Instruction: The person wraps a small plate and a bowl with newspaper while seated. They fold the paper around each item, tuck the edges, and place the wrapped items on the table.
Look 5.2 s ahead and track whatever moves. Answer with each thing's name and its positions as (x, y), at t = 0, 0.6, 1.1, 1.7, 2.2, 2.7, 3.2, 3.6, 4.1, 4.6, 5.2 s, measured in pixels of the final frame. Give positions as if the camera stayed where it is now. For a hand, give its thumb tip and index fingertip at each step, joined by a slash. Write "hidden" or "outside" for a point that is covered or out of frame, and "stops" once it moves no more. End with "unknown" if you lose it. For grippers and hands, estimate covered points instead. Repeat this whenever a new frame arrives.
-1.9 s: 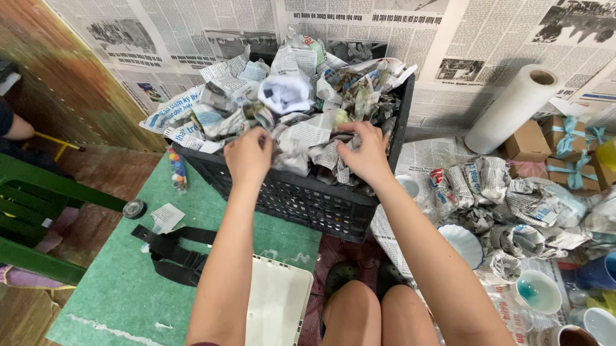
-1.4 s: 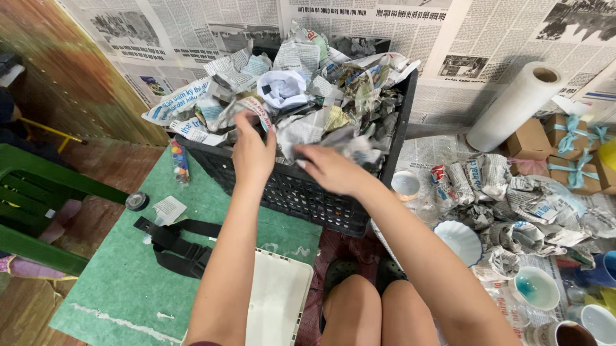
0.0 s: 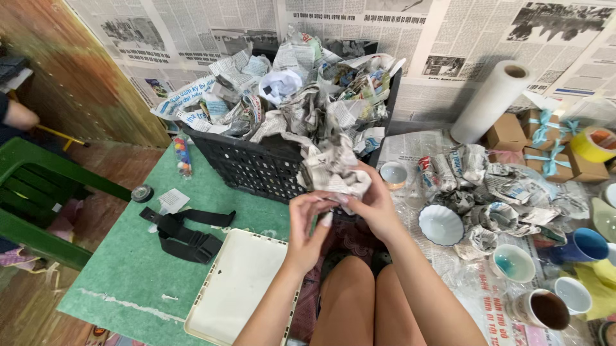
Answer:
crumpled, torn newspaper sheet: (332, 168) (313, 210) (318, 224) (340, 233) (379, 264) (365, 289) (362, 282) (368, 269) (337, 297) (326, 280) (348, 280)
left hand: (328, 218)/(316, 199) (321, 207)/(331, 194) (288, 216)/(293, 207) (295, 230)/(297, 220) (387, 285)/(385, 260) (350, 307)/(357, 278) (352, 291)/(339, 268) (379, 331)/(380, 308) (375, 324)/(367, 298) (374, 314)/(379, 276) (377, 329)/(362, 289)
right hand: (344, 202)/(349, 167) (384, 247)/(369, 230) (445, 255)/(435, 228) (490, 275)/(480, 261) (430, 309)/(430, 288) (428, 298)/(427, 298) (449, 315)/(453, 307) (460, 323)/(469, 325) (434, 334)/(434, 320) (436, 345)/(442, 320) (406, 324)/(411, 291)

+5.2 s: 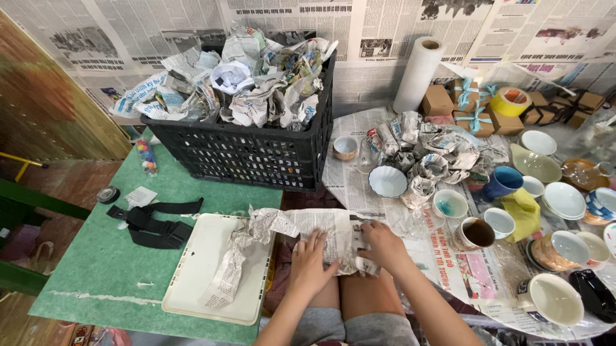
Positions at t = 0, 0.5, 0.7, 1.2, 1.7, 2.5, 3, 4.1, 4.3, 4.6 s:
crumpled, torn newspaper sheet: (313, 231) (326, 240) (326, 238) (325, 240) (317, 245) (340, 250) (345, 258) (357, 257) (352, 256) (346, 254)
left hand: (338, 260)/(323, 233) (325, 261)/(320, 268) (338, 266)/(322, 247) (332, 272)/(322, 249) (234, 231)/(242, 226) (341, 277)/(357, 254) (339, 271)/(337, 243) (341, 267)/(342, 238) (343, 260)/(343, 239) (340, 264)/(335, 243)
right hand: (362, 254)/(364, 228) (364, 285)/(363, 246) (367, 295)/(366, 253) (343, 269)/(354, 232) (337, 282)/(347, 235) (364, 275)/(379, 232) (365, 276)/(369, 269) (387, 297)/(394, 284) (370, 301)/(369, 287) (344, 272)/(347, 269)

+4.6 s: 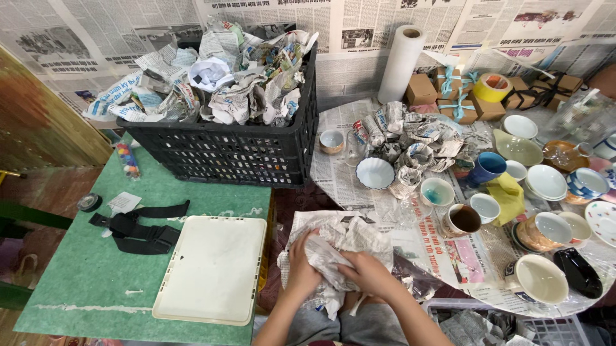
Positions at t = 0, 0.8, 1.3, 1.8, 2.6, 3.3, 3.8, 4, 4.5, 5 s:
crumpled, torn newspaper sheet: (337, 250) (328, 257) (335, 257) (340, 254) (336, 253) (335, 253) (327, 255) (328, 255) (332, 258) (324, 252)
left hand: (331, 261)/(325, 240) (299, 241)/(293, 237) (331, 252)/(330, 233) (342, 252)/(327, 225) (332, 244)/(313, 219) (329, 240)/(297, 219) (292, 234)/(277, 224) (288, 237)/(286, 236) (321, 264)/(320, 237) (340, 260)/(330, 233)
right hand: (336, 268)/(338, 265) (355, 263)/(355, 256) (346, 253)/(358, 240) (358, 247)/(375, 234) (349, 253)/(351, 231) (353, 242)/(389, 232) (357, 247)/(373, 237) (361, 243)/(375, 229) (351, 233)/(361, 204) (361, 222)/(365, 209)

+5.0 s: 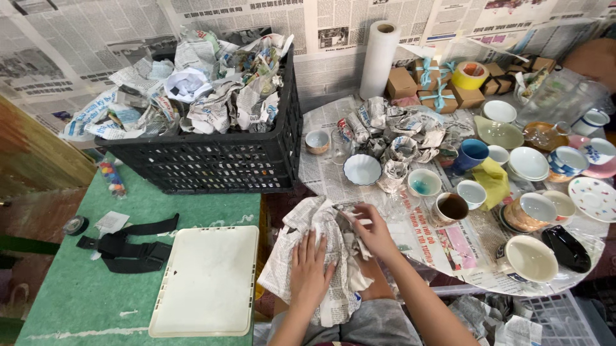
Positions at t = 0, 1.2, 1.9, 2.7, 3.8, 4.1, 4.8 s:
crumpled, torn newspaper sheet: (318, 255) (319, 251) (325, 254) (311, 254) (309, 266) (311, 261) (324, 246)
clear glass cup: (398, 206) (402, 208) (373, 226) (323, 253) (324, 244) (323, 243) (339, 237)
left hand: (334, 262)/(322, 236) (347, 249)/(330, 227) (341, 247)/(327, 227) (283, 259)/(275, 259) (298, 280)/(292, 270) (298, 278)/(288, 259) (304, 234)/(277, 210)
right hand: (352, 222)/(355, 209) (388, 216)/(419, 204) (364, 247)/(383, 205) (330, 271)/(319, 238) (329, 260)/(318, 223) (329, 262)/(315, 225) (358, 254)/(337, 219)

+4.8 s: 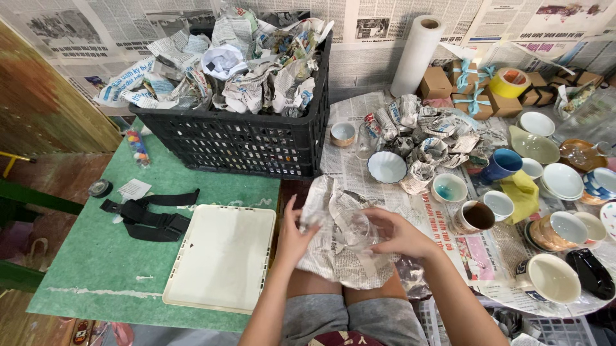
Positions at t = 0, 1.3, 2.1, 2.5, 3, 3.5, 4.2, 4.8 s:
crumpled, torn newspaper sheet: (339, 238) (342, 235) (316, 241) (305, 258) (305, 257) (304, 256) (313, 262) (337, 232)
clear glass cup: (358, 231) hidden hidden hidden hidden (336, 258) (336, 259) hidden
left hand: (319, 224)/(295, 197) (320, 213)/(312, 213) (317, 257)/(307, 252) (279, 247)/(242, 247) (283, 264)/(273, 272) (294, 273)/(285, 266) (298, 287)/(290, 279) (346, 237)/(338, 222)
right hand: (375, 250)/(356, 213) (356, 276)/(357, 258) (348, 269)/(339, 240) (345, 273)/(337, 243) (340, 269)/(334, 237) (344, 272)/(333, 237) (346, 274)/(333, 244) (354, 269)/(342, 233)

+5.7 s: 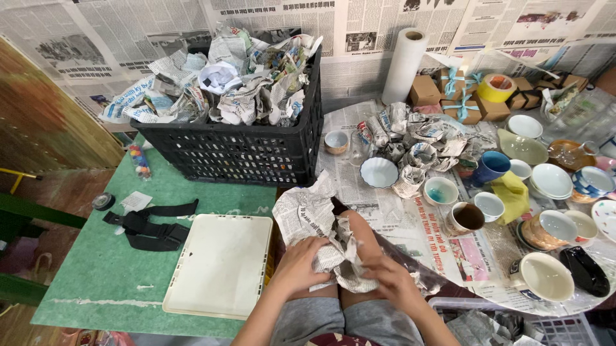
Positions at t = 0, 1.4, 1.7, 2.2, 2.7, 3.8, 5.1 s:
crumpled, torn newspaper sheet: (321, 231) (311, 223) (312, 222) (311, 223) (313, 233) (320, 234) (378, 181)
left hand: (326, 277)/(326, 240) (319, 250)/(313, 231) (338, 272)/(320, 234) (317, 247)/(307, 231) (326, 256)/(319, 241) (312, 227)/(308, 225) (301, 226)/(302, 211)
right hand: (375, 282)/(362, 272) (326, 275)/(327, 235) (332, 269)/(328, 232) (329, 270)/(318, 231) (332, 276)/(323, 234) (322, 266)/(325, 224) (392, 200)/(361, 187)

